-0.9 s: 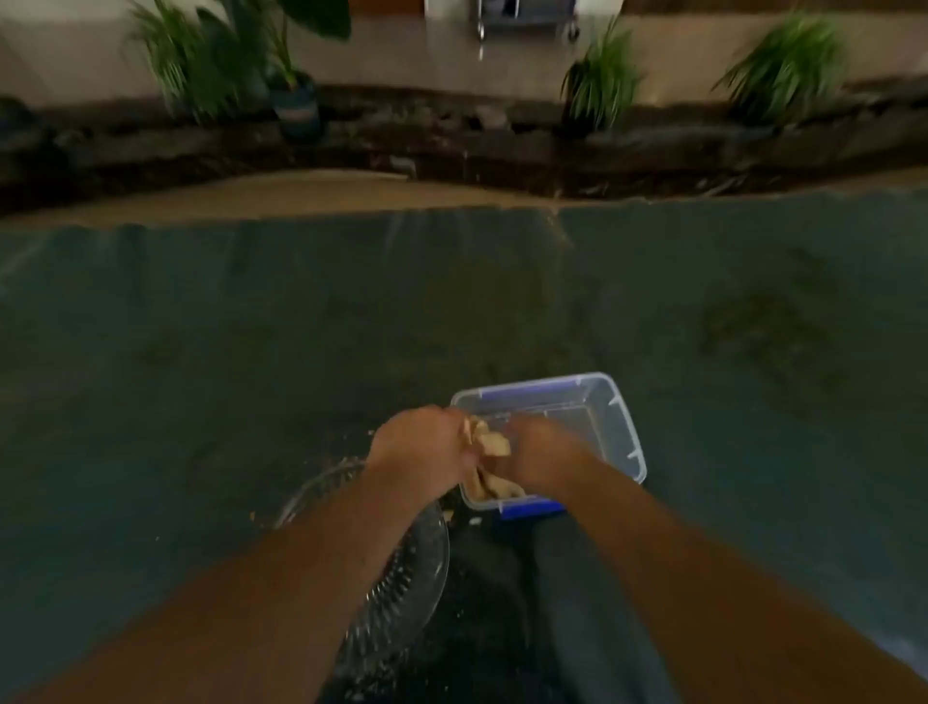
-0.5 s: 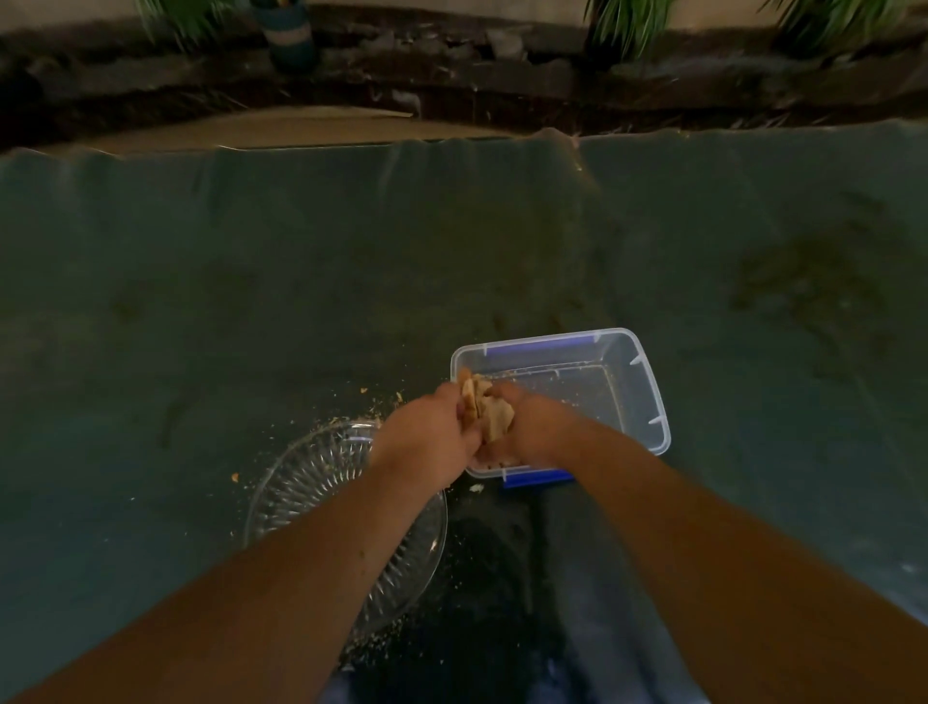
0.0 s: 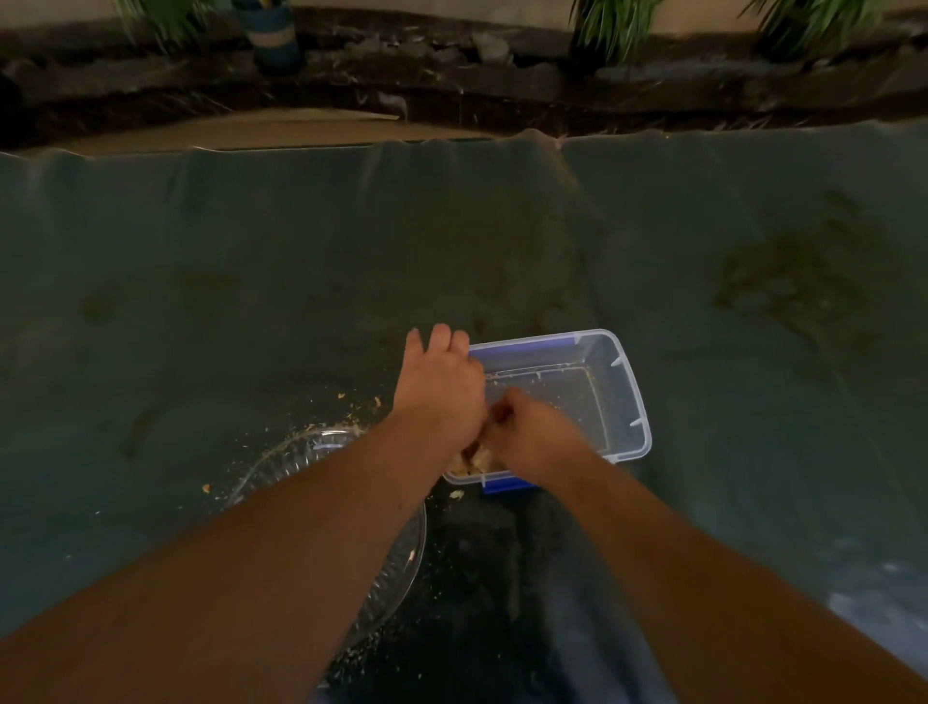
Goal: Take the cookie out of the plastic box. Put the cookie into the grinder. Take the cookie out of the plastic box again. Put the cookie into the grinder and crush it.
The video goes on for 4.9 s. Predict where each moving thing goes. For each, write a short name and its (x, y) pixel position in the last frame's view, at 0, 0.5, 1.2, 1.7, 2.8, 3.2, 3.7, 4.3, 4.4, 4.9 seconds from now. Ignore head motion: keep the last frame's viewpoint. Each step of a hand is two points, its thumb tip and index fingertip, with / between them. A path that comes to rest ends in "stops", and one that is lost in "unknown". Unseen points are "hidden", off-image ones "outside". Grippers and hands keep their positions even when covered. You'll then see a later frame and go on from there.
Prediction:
flat tan cookie slice: hidden hidden (260, 486) (261, 488) hidden hidden (257, 508) stops
flat tan cookie slice: hidden hidden (428, 419) (428, 419) (449, 441) (462, 456) (425, 428) (194, 577) (200, 581) (254, 556)
flat tan cookie slice: hidden hidden (434, 421) (434, 421) (483, 422) (507, 424) (495, 408) (330, 549) (333, 547) (344, 537)
left hand: (485, 393)/(465, 357) (491, 400)/(495, 373) (262, 468)/(266, 423) (285, 545)/(304, 492) (454, 379)/(444, 360) (456, 410)/(454, 366) (430, 389)/(448, 376) (211, 557)/(259, 506) (222, 560)/(263, 510) (287, 564)/(268, 492)
right hand: (475, 424)/(490, 423) (522, 410)/(524, 393) (363, 469)/(357, 432) (335, 517)/(332, 473) (471, 430)/(486, 408) (506, 409)/(518, 412) (503, 392)/(508, 394) (341, 538)/(355, 522) (352, 539)/(366, 519) (337, 553)/(346, 491)

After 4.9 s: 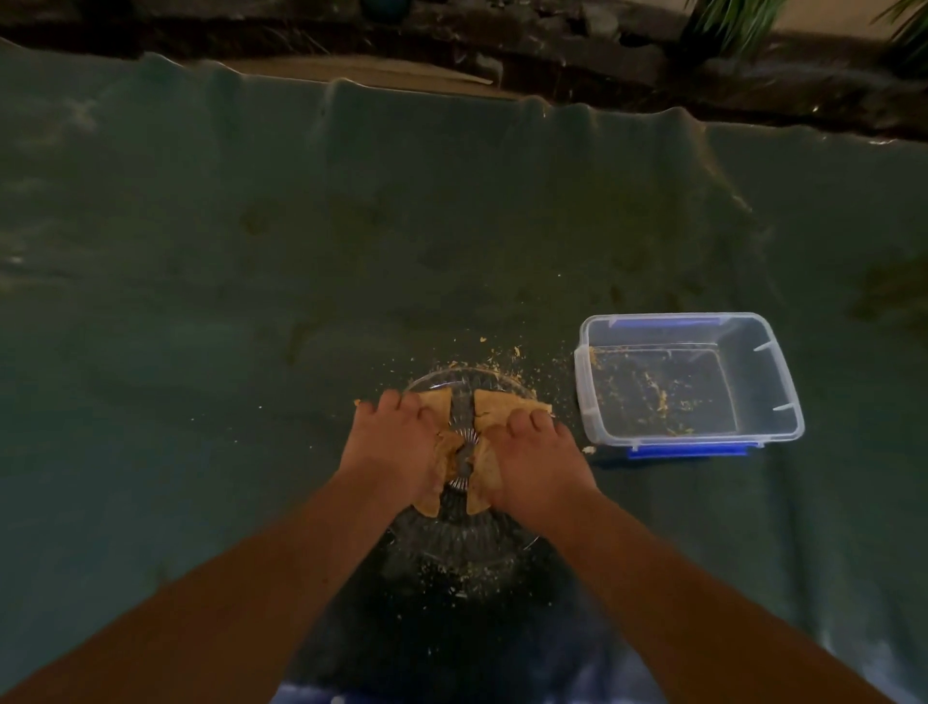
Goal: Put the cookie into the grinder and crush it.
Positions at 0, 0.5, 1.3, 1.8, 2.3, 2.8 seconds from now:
flat tan cookie slice: (429, 467) (427, 490) (431, 508) (431, 508) (437, 518) (441, 509)
flat tan cookie slice: (500, 467) (505, 517) (512, 542) (512, 542) (520, 538) (508, 505)
left hand: (437, 484)/(419, 416) (434, 474)/(433, 435) (462, 477)/(440, 456) (445, 466)/(437, 429) (430, 485)/(432, 453) (446, 528)/(448, 450)
right hand: (487, 482)/(494, 428) (505, 477)/(486, 465) (508, 478)/(495, 450) (503, 463)/(492, 425) (501, 517)/(508, 490) (495, 528)/(496, 479)

